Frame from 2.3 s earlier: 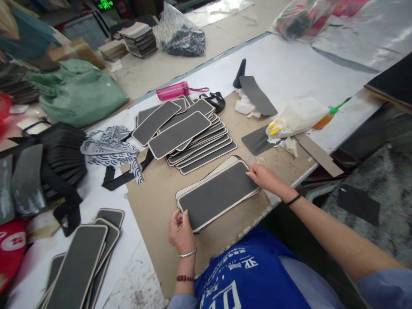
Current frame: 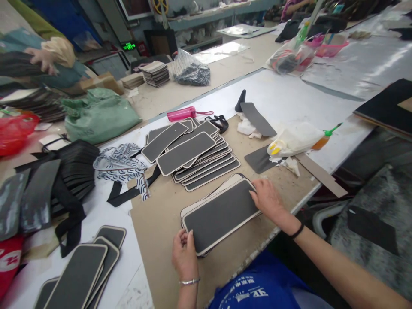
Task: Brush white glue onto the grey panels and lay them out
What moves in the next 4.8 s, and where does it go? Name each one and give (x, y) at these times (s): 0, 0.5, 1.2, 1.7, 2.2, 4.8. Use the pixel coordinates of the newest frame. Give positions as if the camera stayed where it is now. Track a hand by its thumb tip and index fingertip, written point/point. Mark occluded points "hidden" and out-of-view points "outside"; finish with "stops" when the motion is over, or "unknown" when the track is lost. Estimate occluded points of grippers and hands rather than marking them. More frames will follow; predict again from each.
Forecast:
dark grey rounded panel: (221, 216) (222, 217) (220, 218) (222, 216) (226, 209) hidden
left hand: (191, 231)/(185, 230) (192, 231)/(185, 230) (193, 230)/(186, 231) (192, 230)/(186, 230) (186, 238)/(185, 235) unknown
right hand: (250, 191)/(250, 186) (206, 239)/(202, 212) (230, 207)/(228, 188) (241, 192)/(241, 177) (261, 200)/(262, 200) unknown

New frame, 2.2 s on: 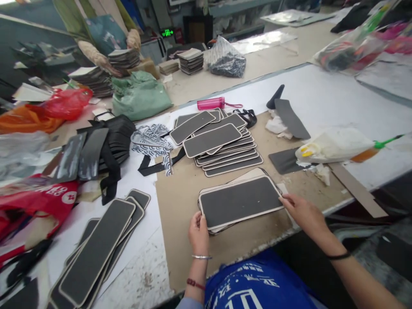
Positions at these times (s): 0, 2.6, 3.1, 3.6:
dark grey rounded panel: (241, 202) hidden (157, 207) (120, 231)
beige backing panel: (241, 203) hidden (155, 209) (120, 232)

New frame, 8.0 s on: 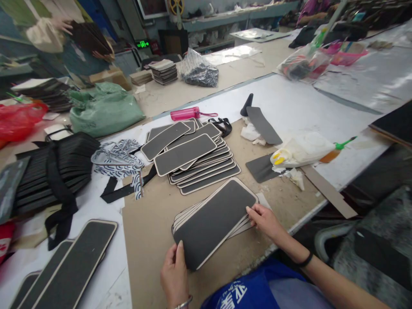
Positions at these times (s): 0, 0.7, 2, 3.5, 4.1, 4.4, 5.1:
right hand: (246, 208)/(252, 217) (247, 203)/(250, 215) (254, 206)/(249, 202) (253, 205)/(252, 201) (254, 204)/(253, 201) (252, 202)/(252, 201) (244, 194)/(247, 194)

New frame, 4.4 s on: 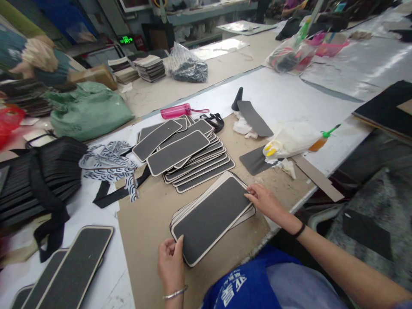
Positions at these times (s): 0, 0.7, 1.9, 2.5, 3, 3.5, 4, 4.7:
dark grey rounded panel: (212, 221) (214, 217) (216, 215) (215, 212) (214, 211) (212, 210) (212, 208) (212, 212)
beige backing panel: (212, 221) (212, 221) (212, 221) (212, 221) (212, 221) (212, 221) (212, 221) (213, 211)
left hand: (182, 236)/(174, 240) (181, 235)/(175, 240) (180, 238)/(167, 240) (209, 217)/(199, 201) (203, 220)/(199, 202) (206, 216)/(198, 200) (202, 215)/(194, 198) (178, 248)/(168, 240)
right hand: (248, 194)/(248, 193) (240, 187)/(243, 187) (237, 187)/(243, 186) (240, 188)/(241, 186) (201, 239)/(195, 209) (222, 196)/(218, 177) (221, 192)/(217, 174) (235, 184)/(235, 174)

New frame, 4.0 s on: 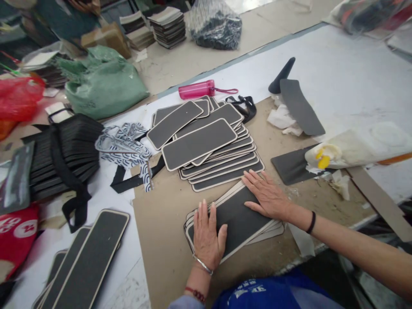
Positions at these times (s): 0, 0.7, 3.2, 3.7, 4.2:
dark grey rounded panel: (233, 221) (231, 223) hidden (242, 228) (244, 229)
beige backing panel: (233, 221) (232, 220) hidden (243, 226) (244, 226)
left hand: (220, 225)/(213, 205) (191, 253)/(181, 239) unknown
right hand: (245, 202)/(242, 179) (264, 196)/(264, 182) unknown

